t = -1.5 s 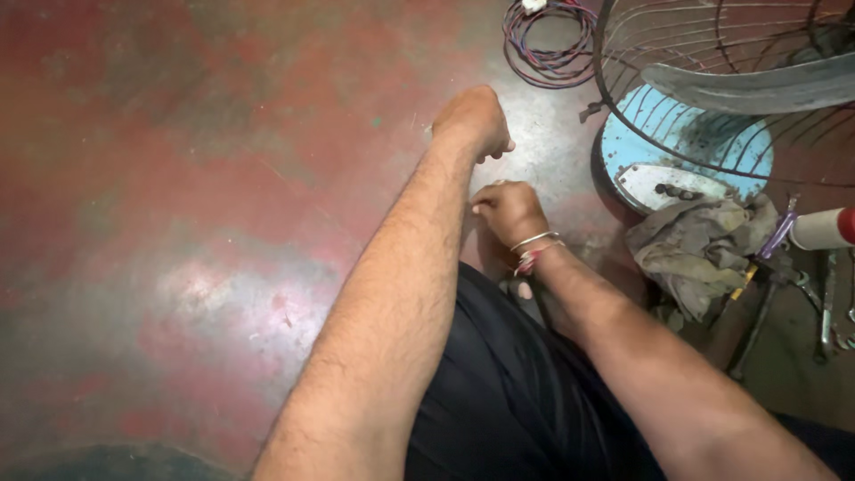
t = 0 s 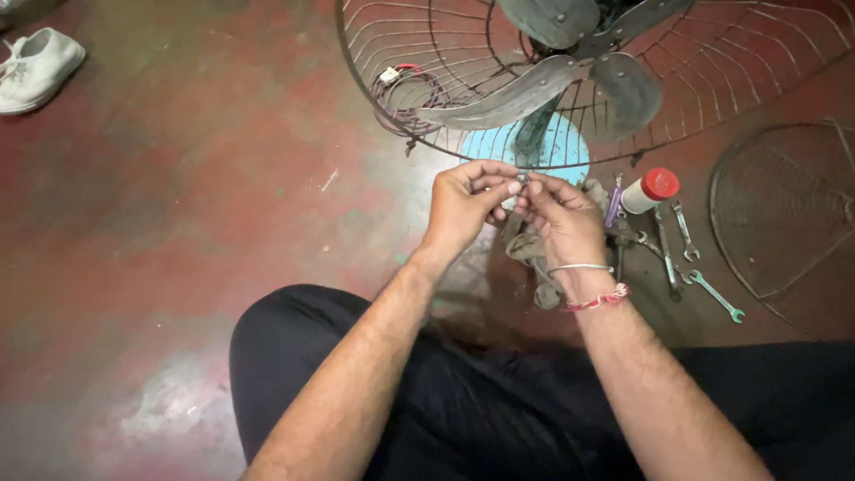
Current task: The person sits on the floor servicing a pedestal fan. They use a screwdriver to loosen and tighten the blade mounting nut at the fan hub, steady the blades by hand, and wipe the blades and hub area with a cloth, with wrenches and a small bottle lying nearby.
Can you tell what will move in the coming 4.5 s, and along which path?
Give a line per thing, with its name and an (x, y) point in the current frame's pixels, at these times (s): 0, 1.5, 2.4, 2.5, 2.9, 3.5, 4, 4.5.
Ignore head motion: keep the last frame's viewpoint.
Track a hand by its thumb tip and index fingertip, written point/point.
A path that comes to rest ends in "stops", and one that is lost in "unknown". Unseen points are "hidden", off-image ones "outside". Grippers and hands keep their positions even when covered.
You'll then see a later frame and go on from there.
small metal screw: (522, 178) (533, 184) (514, 207) (512, 209) (550, 162) outside hidden hidden
left hand: (515, 183)/(516, 173) (526, 188)/(531, 174) (496, 201)/(496, 198) (500, 199)/(501, 197) (541, 165)/(541, 163) (594, 54)/(557, 41) (588, 30)/(564, 45) (599, 25)/(574, 36)
right hand: (537, 186)/(530, 177) (546, 190)/(535, 184) (510, 229)/(509, 221) (518, 218)/(515, 209) (555, 170)/(554, 160) outside outside outside

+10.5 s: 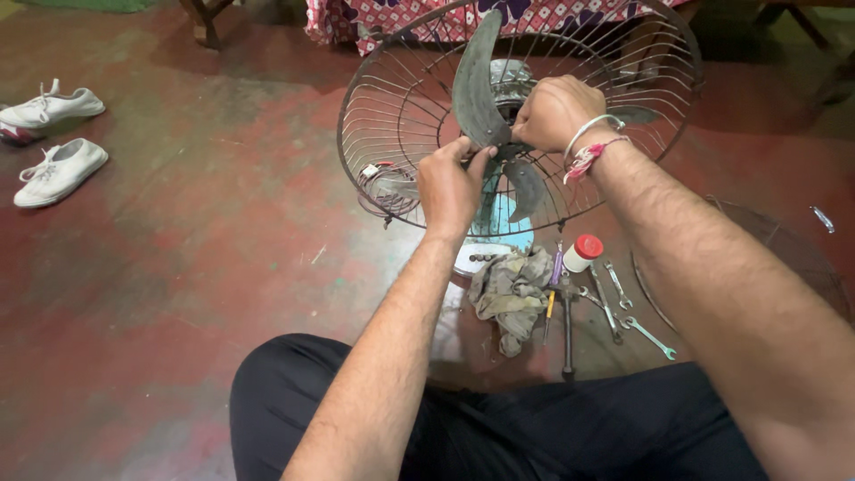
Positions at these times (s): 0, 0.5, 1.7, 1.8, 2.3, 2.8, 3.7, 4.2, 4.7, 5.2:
purple and yellow screwdriver: (553, 287) (553, 287) (553, 287) (553, 287) (544, 279) (530, 273) (552, 196) (596, 54) (578, 63) (563, 62)
left hand: (492, 148)/(475, 152) (490, 150)/(475, 153) (531, 310)/(530, 290) (525, 313)/(529, 292) (527, 318)/(526, 301) (529, 296)/(523, 300) (528, 238)/(525, 233) (492, 122)/(469, 116) (471, 134)/(461, 127) (468, 137)/(458, 136)
right hand: (518, 132)/(523, 125) (519, 128)/(521, 125) (567, 289)/(575, 290) (563, 298)/(571, 297) (543, 299)/(558, 301) (528, 289)/(530, 301) (544, 181)/(551, 145) (612, 21)/outside (587, 41)/outside (571, 35)/outside

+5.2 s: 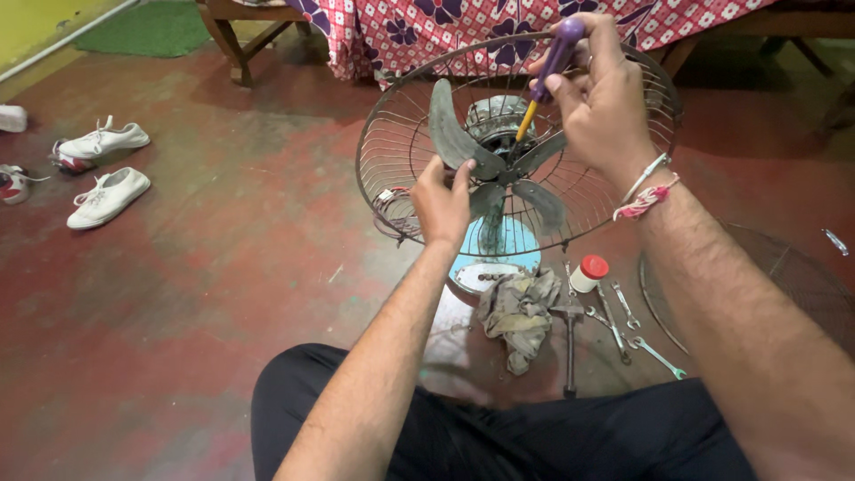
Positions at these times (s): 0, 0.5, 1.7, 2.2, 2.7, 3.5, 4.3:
purple and yellow screwdriver: (536, 99) (529, 96) (546, 114) (550, 112) (554, 106) stops
left hand: (469, 164)/(461, 163) (492, 170)/(479, 165) (495, 174)/(490, 167) stops
right hand: (554, 74)/(562, 30) (527, 78)/(540, 34) (557, 121)/(545, 112) (558, 115)/(545, 108) (561, 120)/(548, 100) (540, 119)/(562, 105) (555, 116)/(560, 111)

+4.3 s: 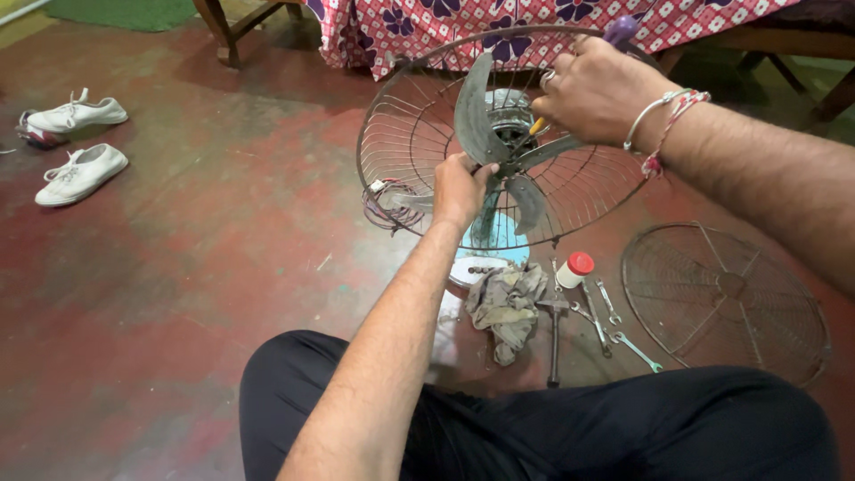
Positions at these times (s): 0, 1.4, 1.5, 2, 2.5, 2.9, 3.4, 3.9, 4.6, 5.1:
right hand: (559, 110)/(564, 106) (544, 131)/(574, 109) (545, 131)/(570, 109) (544, 133)/(571, 114) (541, 134)/(578, 113) (538, 136)/(564, 114) (550, 128)/(557, 114) (548, 127)/(555, 114) (540, 128)/(563, 107) (542, 131)/(561, 119)

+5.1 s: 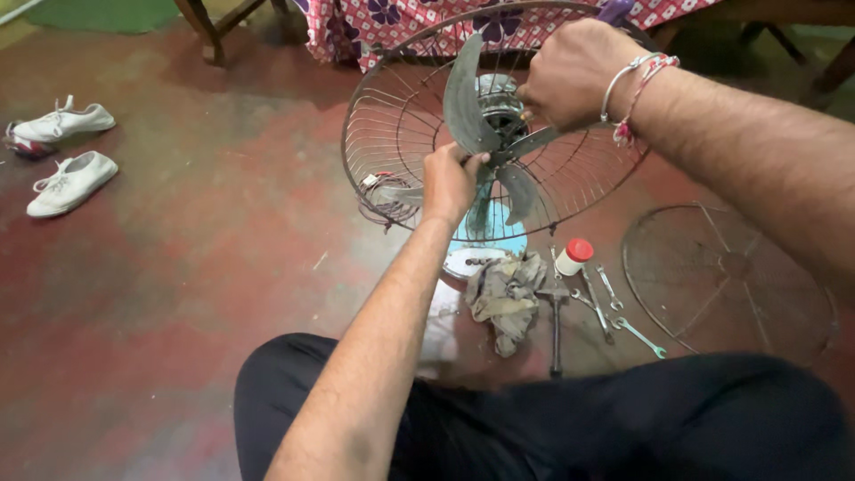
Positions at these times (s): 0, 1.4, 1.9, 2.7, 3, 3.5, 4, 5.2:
purple and yellow screwdriver: (552, 87) (577, 100) (567, 93) (562, 93) (559, 91) (553, 87) (556, 86) (570, 171)
left hand: (485, 157)/(482, 148) (463, 171)/(463, 162) (482, 151)/(468, 155) (478, 153)/(462, 141) (479, 152)/(461, 138) (477, 150)/(461, 140) (478, 149)/(462, 142) (470, 194)/(475, 194)
right hand: (536, 116)/(556, 102) (550, 120)/(570, 110) (537, 122)/(554, 105) (535, 123)/(550, 104) (535, 118)/(539, 105) (536, 115)/(561, 101) (537, 115)/(563, 91) (553, 159)/(573, 177)

